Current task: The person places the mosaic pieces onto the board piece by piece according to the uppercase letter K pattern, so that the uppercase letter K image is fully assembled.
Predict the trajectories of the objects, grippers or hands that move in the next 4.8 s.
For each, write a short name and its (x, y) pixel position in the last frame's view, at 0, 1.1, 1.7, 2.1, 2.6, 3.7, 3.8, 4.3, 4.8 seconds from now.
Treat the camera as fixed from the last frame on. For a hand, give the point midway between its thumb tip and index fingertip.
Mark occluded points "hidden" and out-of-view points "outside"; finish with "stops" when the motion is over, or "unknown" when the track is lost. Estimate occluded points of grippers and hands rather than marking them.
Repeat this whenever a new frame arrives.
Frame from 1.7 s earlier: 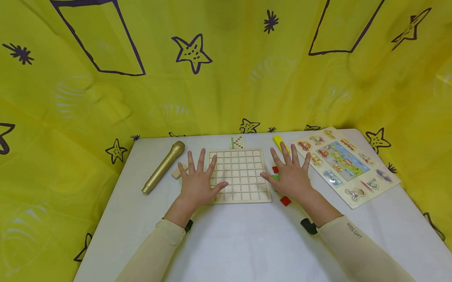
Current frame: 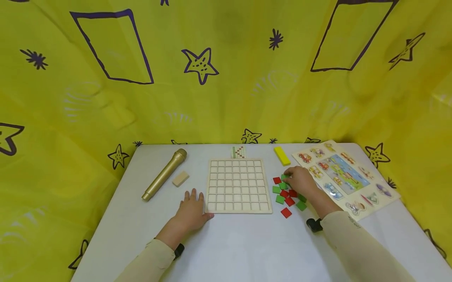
green square mosaic tile: (285, 177) (274, 168) (251, 161) (240, 158) (230, 159) (221, 162) stops
right hand: (287, 178) (278, 168) (255, 160) (244, 157) (233, 158) (225, 161) stops

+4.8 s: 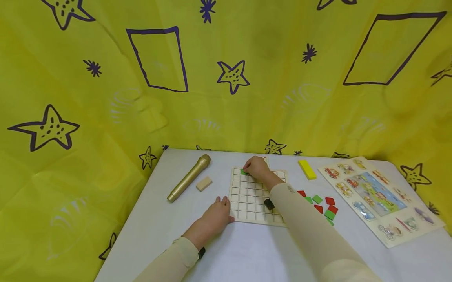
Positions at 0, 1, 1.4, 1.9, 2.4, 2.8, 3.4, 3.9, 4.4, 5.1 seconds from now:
right hand: (247, 171) (252, 166) (261, 164) (272, 166) (282, 167) (292, 172) (305, 179) (313, 184) (319, 190) (320, 196)

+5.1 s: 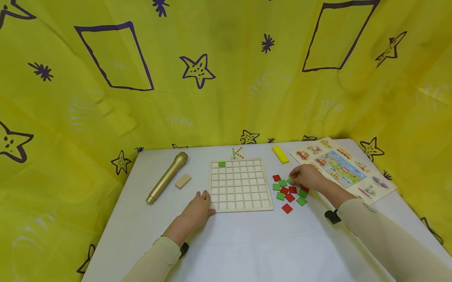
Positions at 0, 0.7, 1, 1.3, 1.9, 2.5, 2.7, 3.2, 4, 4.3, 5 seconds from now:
green square mosaic tile: (290, 180) (289, 179) (288, 177) (283, 172) (270, 165) (256, 163) (251, 162) (241, 163) (226, 166) (224, 168) (221, 170)
right hand: (293, 180) (292, 179) (291, 175) (287, 169) (273, 164) (259, 161) (254, 161) (244, 162) (229, 166) (227, 166) (224, 168)

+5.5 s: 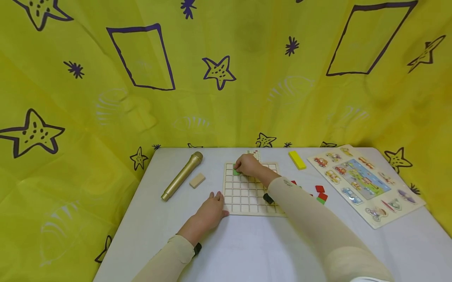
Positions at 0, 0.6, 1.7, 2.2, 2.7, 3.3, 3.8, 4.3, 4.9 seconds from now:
right hand: (238, 171) (239, 171) (252, 168) (263, 167) (273, 169) (284, 174) (292, 177) (300, 183) (302, 189)

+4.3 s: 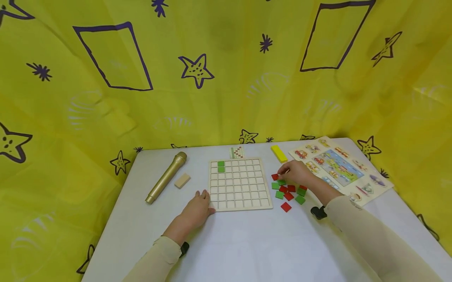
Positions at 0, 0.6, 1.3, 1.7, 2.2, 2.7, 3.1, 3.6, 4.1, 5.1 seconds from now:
green square mosaic tile: (282, 183) (281, 181) (280, 180) (271, 171) (256, 166) (243, 165) (236, 166) (229, 169) (223, 173) (220, 176)
right hand: (282, 176) (284, 182) (284, 178) (275, 170) (261, 165) (246, 165) (241, 165) (233, 168) (227, 171) (224, 175)

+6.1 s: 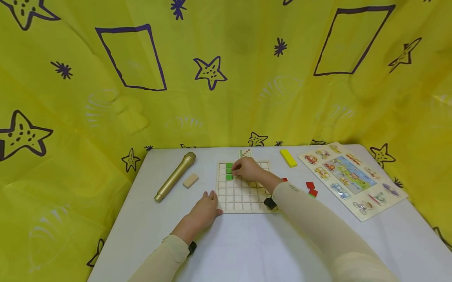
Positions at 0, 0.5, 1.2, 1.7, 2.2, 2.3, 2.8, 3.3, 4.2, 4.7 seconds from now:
right hand: (235, 173) (246, 170) (259, 170) (266, 172) (272, 176) (274, 177) (278, 182) (282, 186) (284, 190) (283, 183)

